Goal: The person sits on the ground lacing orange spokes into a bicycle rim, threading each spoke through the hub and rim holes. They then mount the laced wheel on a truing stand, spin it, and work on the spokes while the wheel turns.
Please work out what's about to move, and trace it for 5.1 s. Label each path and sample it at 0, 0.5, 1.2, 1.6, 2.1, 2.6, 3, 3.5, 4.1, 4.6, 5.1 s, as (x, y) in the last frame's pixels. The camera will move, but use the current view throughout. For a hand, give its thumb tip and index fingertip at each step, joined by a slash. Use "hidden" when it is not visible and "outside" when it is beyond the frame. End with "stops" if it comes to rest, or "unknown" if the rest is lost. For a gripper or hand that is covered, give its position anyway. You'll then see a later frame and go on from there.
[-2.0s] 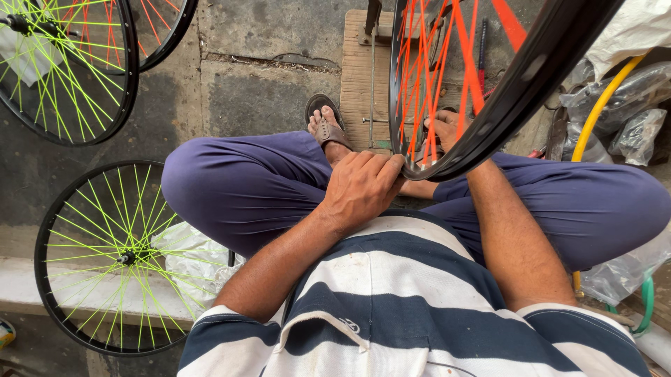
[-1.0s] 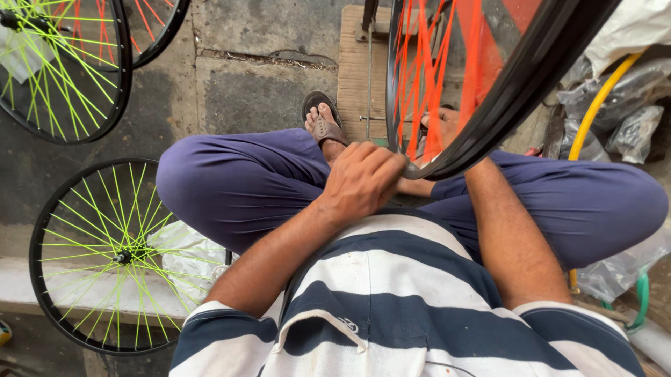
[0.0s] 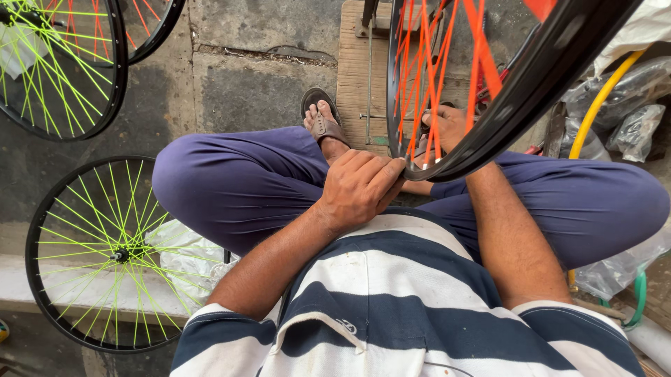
black bicycle wheel with orange spokes: (482, 68) (483, 54) (504, 44) (504, 48) (509, 45) (499, 47) (503, 47) (510, 48) (517, 45) (507, 45) (497, 70)
small metal spoke wrench: hidden (432, 100) (415, 108) (413, 112) hidden hidden hidden (420, 106) (418, 109) (424, 103) (429, 98)
left hand: (406, 179)/(404, 161) (388, 74)/(384, 61) (412, 91)/(410, 82) (418, 83)/(405, 48) (430, 99)/(405, 38) (430, 101)/(406, 38) (431, 104)/(405, 37) (412, 84)/(415, 70) (419, 114)/(406, 93) (466, 129)/(457, 102) (391, 168)/(391, 146)
right hand: (427, 114)/(423, 120) (437, 106)/(432, 96) (403, 129)/(410, 104) (407, 117)/(401, 97) (422, 112)/(422, 101) (414, 119)/(411, 112) (409, 122)/(413, 108) (419, 116)/(415, 102) (423, 111)/(420, 103) (426, 96)/(427, 90) (437, 94)/(440, 86)

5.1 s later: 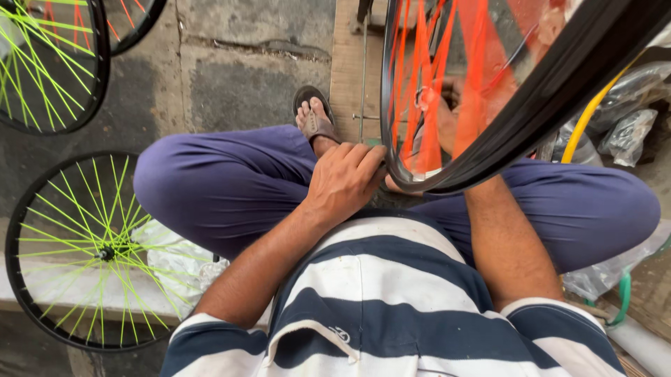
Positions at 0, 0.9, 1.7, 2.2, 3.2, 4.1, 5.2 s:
black bicycle wheel with orange spokes: (493, 73) (490, 78) (491, 79) (495, 68) (511, 54) (515, 38) (512, 57)
small metal spoke wrench: (424, 98) (429, 108) (421, 123) (427, 105) (412, 108) hidden (415, 112)
left hand: (382, 172)/(383, 150) (393, 186)/(392, 159) (389, 180)/(395, 157) (395, 115)/(385, 103) (413, 115)/(402, 99) (424, 145)/(414, 118) (419, 101)/(406, 63)
right hand: (431, 95)/(434, 87) (431, 109)/(428, 108) (420, 119)/(417, 122) (430, 109)/(427, 97) (411, 125)/(420, 104) (408, 176)/(414, 168) (416, 120)/(420, 98)

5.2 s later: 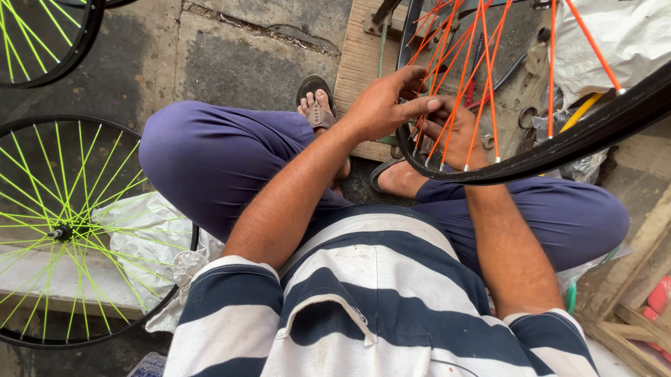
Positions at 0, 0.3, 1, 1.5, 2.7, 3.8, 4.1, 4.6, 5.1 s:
black bicycle wheel with orange spokes: (519, 73) (541, 75) (504, 93) (503, 95) (508, 81) (511, 78) (514, 74) (512, 75) (516, 80)
small metal spoke wrench: (421, 113) (426, 110) (437, 105) (439, 106) (413, 114) (421, 110) (421, 109) (423, 106) (424, 103)
left hand: (435, 102)/(422, 65) (487, 125)/(479, 96) (396, 170)/(397, 153) (398, 171)/(406, 154) (416, 79)/(413, 65) (437, 88)/(419, 38) (436, 93)/(422, 43) (437, 97)/(423, 44) (441, 68)/(427, 41)
right hand: (423, 121)/(427, 101) (425, 118)/(435, 96) (430, 114)/(441, 96) (433, 115)/(444, 96) (412, 126)/(414, 100) (420, 111)/(426, 87) (411, 118)/(414, 102) (404, 114)/(413, 103) (428, 111)/(432, 103)

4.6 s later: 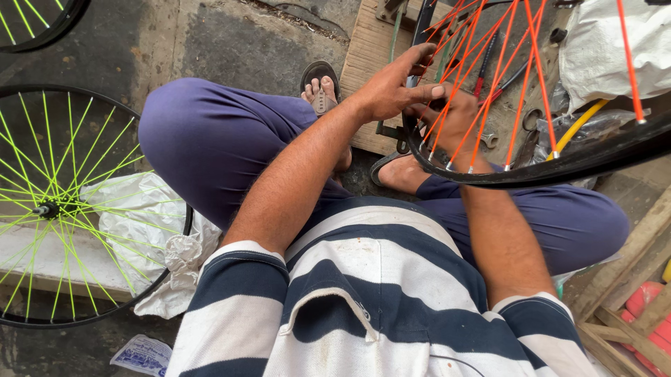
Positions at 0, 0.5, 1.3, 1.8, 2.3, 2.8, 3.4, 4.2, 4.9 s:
black bicycle wheel with orange spokes: (529, 73) (543, 78) (564, 86) (566, 89) (564, 89) (565, 89) (589, 67) (546, 63) (544, 77)
small metal spoke wrench: (434, 100) (436, 97) (457, 90) (457, 89) (461, 88) (462, 84) (464, 78) (437, 100) hidden
left hand: (452, 91)/(439, 34) (461, 61)/(448, 31) (407, 166)/(413, 148) (410, 167)/(417, 148) (409, 168)/(417, 147) (410, 168)/(418, 148) (425, 180)/(433, 161) (436, 96)/(442, 78) (421, 102)/(419, 78)
right hand: (413, 106)/(423, 96) (438, 106)/(444, 97) (458, 98)/(466, 83) (457, 98)/(466, 84) (458, 96)/(469, 82) (456, 88)/(465, 77) (456, 78)/(461, 60) (430, 106)/(433, 93) (429, 120)/(421, 86)

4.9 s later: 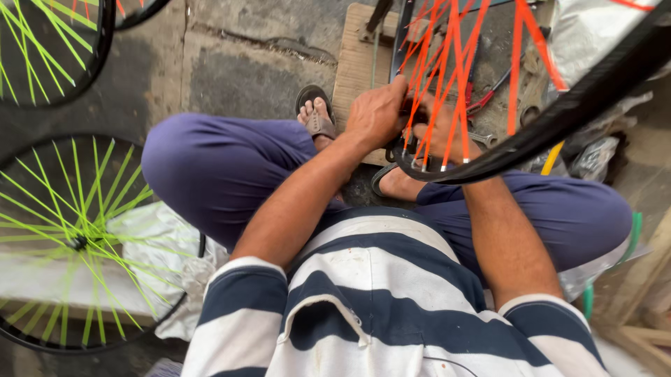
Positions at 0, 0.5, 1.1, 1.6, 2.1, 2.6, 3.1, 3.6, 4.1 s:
black bicycle wheel with orange spokes: (514, 73) (546, 68) (498, 89) outside outside outside (422, 70) (401, 73) (401, 73)
left hand: (407, 111)/(401, 89) (495, 170)/(488, 124) (372, 111)/(367, 89) (365, 117)/(369, 106) (363, 94)/(356, 94) (368, 75)/(345, 74) outside (333, 99)/(335, 100) (360, 113)/(364, 97)
right hand: (417, 128)/(405, 96) (411, 106)/(415, 90) (428, 88)/(435, 77) (417, 102)/(421, 97) (410, 114)/(405, 113) (407, 127)/(412, 101) (374, 140)/(403, 98) stops

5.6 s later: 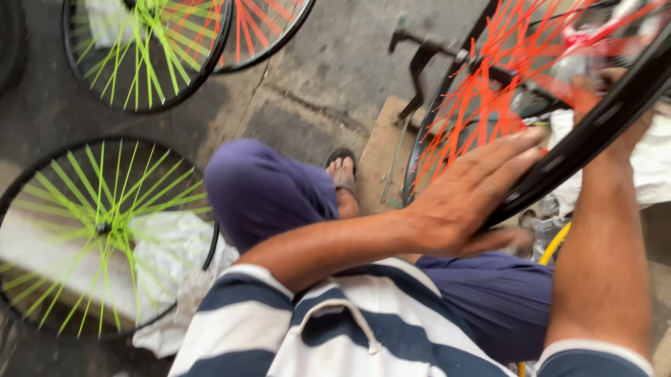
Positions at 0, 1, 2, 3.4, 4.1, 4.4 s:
black bicycle wheel with orange spokes: (519, 89) (528, 71) (528, 71) (528, 73) (496, 86) (493, 85)
left hand: (515, 227)/(531, 154) (415, 34)/(399, 30) (423, 30)/(396, 31) outside (517, 22)/(523, 10) (510, 8)/(518, 8)
right hand: (583, 80)/(595, 82) (558, 79)/(573, 83) (532, 82)/(558, 80) (574, 113)/(571, 99) (587, 118)/(573, 112) (587, 116)/(578, 104)

